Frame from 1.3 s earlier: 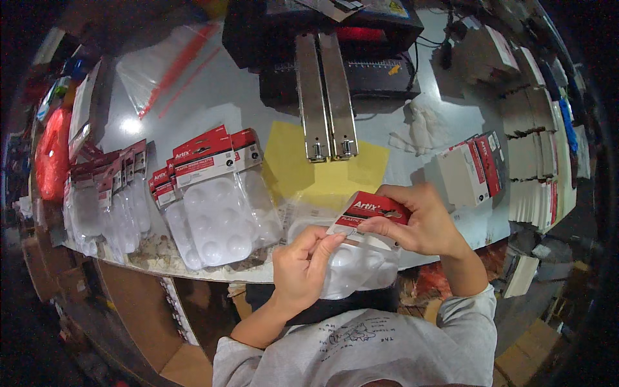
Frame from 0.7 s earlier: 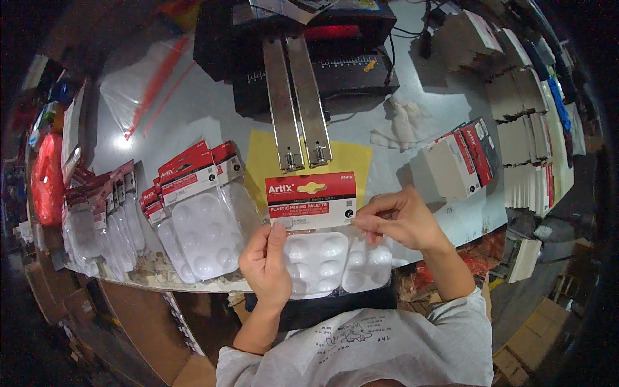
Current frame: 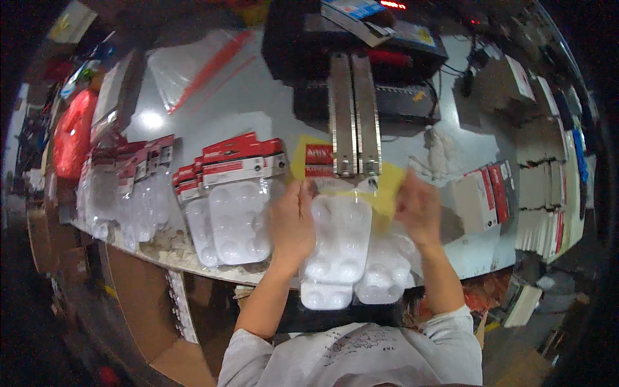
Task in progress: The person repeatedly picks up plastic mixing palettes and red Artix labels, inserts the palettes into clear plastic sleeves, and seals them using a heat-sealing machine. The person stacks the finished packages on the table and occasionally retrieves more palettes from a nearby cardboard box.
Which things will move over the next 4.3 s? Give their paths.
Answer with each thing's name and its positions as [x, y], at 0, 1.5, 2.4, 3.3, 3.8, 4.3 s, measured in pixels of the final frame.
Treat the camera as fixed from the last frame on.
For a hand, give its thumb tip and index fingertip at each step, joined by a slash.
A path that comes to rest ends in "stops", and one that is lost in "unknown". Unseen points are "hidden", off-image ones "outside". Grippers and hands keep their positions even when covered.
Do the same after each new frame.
white palette in clear sleeve: [338, 237] [193, 202] stops
red Artix header card: [339, 163] [185, 155] stops
white palette in clear sleeve: [326, 290] [302, 280] [337, 273] [340, 284] [342, 263] [346, 238]
red Artix header card: hidden [491, 196] [347, 218] [340, 213] [343, 194] [341, 163]
left hand: [305, 187]/[306, 189] [268, 269]/[262, 274] [311, 235]/[314, 243] [309, 220]/[318, 229] [312, 203]/[317, 218] [312, 183]/[315, 196]
right hand: [406, 181]/[397, 190] [490, 189]/[515, 177] [383, 229]/[392, 215] [378, 224]/[378, 231] [384, 208]/[385, 213] [381, 183]/[380, 191]

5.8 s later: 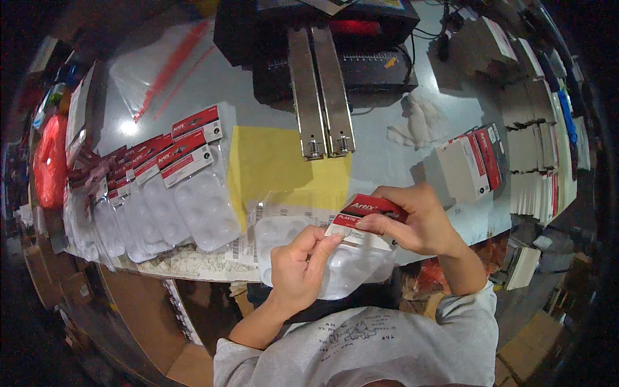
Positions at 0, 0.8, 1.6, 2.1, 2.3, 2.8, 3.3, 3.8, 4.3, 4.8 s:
white palette in clear sleeve: [353, 269] [323, 216] [213, 224] [218, 231] stops
red Artix header card: [368, 222] [309, 144] [200, 168] stops
strip of metal staples: hidden hidden hidden hidden hidden hidden hidden hidden outside [298, 231]
metal staple magazine rail: hidden hidden hidden hidden hidden [307, 166] [312, 179] [305, 210] stops
metal staple magazine rail: hidden hidden hidden hidden hidden [325, 167] [336, 179] [333, 200] stops
left hand: [332, 237]/[331, 238] [280, 165]/[289, 179] [270, 222]/[256, 221] [249, 211]/[249, 216] [253, 191]/[254, 169] [313, 154]/[311, 138] [320, 195]/[319, 186] [269, 237]/[272, 240] [268, 246]/[264, 248] [298, 227]/[306, 216]
right hand: [364, 229]/[369, 214] [361, 163]/[351, 170] [470, 165]/[498, 141] [481, 157]/[496, 136] [408, 174]/[413, 137] [349, 150]/[345, 125] [358, 192]/[354, 189] [347, 8]/[347, 3] [367, 6]/[368, 3] [338, 230]/[326, 206]

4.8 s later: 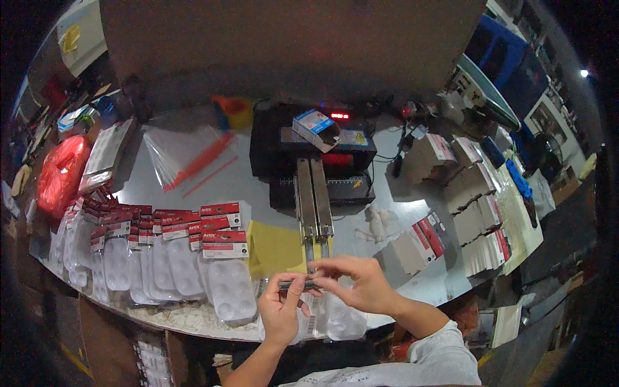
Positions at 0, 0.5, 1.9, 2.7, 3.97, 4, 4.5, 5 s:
white palette in clear sleeve: [232, 289] [232, 289] [232, 289] [232, 289] [233, 292] [236, 293] [267, 334] [324, 340]
red Artix header card: [224, 245] [224, 245] [224, 245] [224, 245] [227, 247] [231, 248] [270, 294] [331, 292]
strip of metal staples: [298, 284] [276, 294] [305, 300] [313, 267] hidden hidden hidden hidden
metal staple magazine rail: [309, 253] [309, 253] [309, 253] [309, 266] hidden hidden hidden hidden
left hand: [300, 279]/[303, 277] [275, 286]/[275, 288] [294, 295]/[300, 289] [317, 302]/[299, 290] [217, 263]/[202, 264] [219, 266]/[205, 266] [238, 321]/[225, 319] [312, 315]/[312, 301]
right hand: [325, 284]/[317, 267] [336, 141]/[336, 136] [332, 297]/[329, 275] [326, 287]/[318, 264] [274, 278]/[279, 251] [260, 283]/[261, 255] [284, 293]/[286, 265] [352, 309]/[354, 281]

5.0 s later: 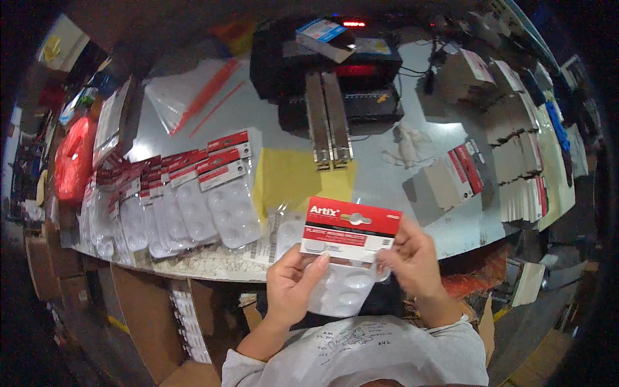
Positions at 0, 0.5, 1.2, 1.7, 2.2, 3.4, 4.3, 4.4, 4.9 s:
white palette in clear sleeve: [340, 287] [363, 278] [364, 301] [357, 282] [360, 313] [364, 312] [356, 305] [351, 298] [346, 264]
red Artix header card: [350, 230] [364, 222] [347, 276] [396, 218] [342, 255] [372, 252] [374, 256] [372, 251] [358, 230]
left hand: [325, 260]/[326, 242] [354, 268]/[319, 234] [346, 289]/[349, 285] [382, 283]/[390, 245] [348, 272]/[348, 256] [371, 268]/[366, 253] [348, 277]/[356, 275] [344, 272]/[351, 270] [326, 248]/[329, 247]
right hand: [373, 254]/[377, 217] [387, 259]/[389, 256] [365, 287]/[356, 269] [383, 270]/[372, 243] [385, 261]/[394, 250] [400, 256]/[399, 254] [373, 255]/[378, 244] [372, 250]/[374, 240] [373, 224]/[377, 209]

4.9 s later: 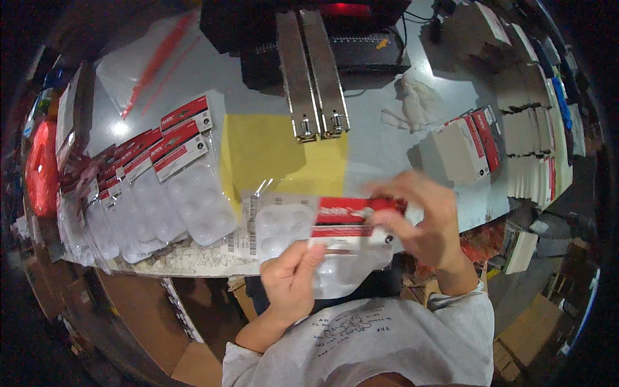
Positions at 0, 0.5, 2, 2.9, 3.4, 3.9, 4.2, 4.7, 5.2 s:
white palette in clear sleeve: [343, 272] [324, 264] [194, 206] stops
red Artix header card: [356, 221] [318, 200] [173, 153] stops
white palette in clear sleeve: [283, 232] hidden [289, 243] [280, 247] [344, 273] [345, 267] [323, 253] [319, 232] [316, 231]
red Artix header card: hidden hidden [481, 131] [499, 129] [375, 221] [358, 225] [326, 189] [312, 162] [307, 160]
left hand: [317, 245]/[320, 240] [279, 229]/[296, 225] [268, 211]/[253, 211] [254, 211]/[251, 212] [322, 236]/[331, 230] [321, 236]/[318, 230] [281, 215]/[289, 217] [275, 185]/[285, 194] [271, 187]/[281, 189]
right hand: [375, 214]/[381, 194] [374, 225]/[371, 226] [463, 133]/[489, 114] [471, 137]/[487, 112] [360, 216]/[371, 189] [347, 217]/[366, 202] [369, 210]/[362, 217] [356, 178]/[348, 187] [356, 184]/[347, 188]

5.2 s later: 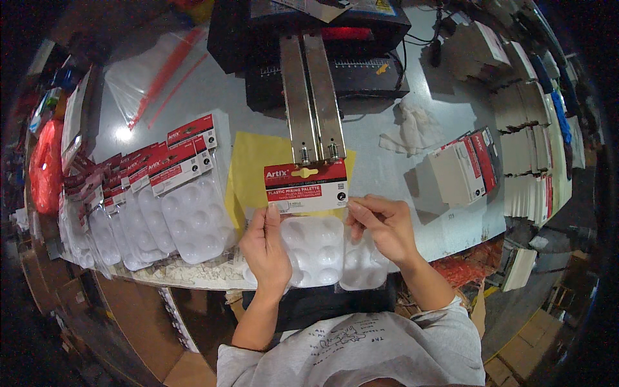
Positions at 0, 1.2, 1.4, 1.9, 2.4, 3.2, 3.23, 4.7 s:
white palette in clear sleeve: [312, 252] [318, 220] [318, 221] [235, 214] stops
red Artix header card: [306, 186] [305, 148] [306, 151] [210, 166] stops
white palette in clear sleeve: [277, 268] [277, 268] [277, 268] [277, 268] [292, 280] [330, 311] [326, 312] [335, 285]
red Artix header card: hidden hidden hidden hidden [474, 148] [355, 238] [352, 237] [319, 213]
left hand: [271, 207]/[281, 209] [272, 168]/[280, 186] [272, 176]/[283, 184] [260, 241]/[238, 231] [283, 233]/[269, 225] [318, 263]/[326, 254] [317, 262]/[325, 254] [283, 237]/[292, 240]
right hand: [353, 207]/[344, 210] [353, 165]/[346, 176] [364, 156]/[356, 165] [412, 121]/[413, 103] [467, 144]/[491, 129] [341, 246]/[350, 219] [339, 243]/[348, 219] [362, 235]/[360, 239]

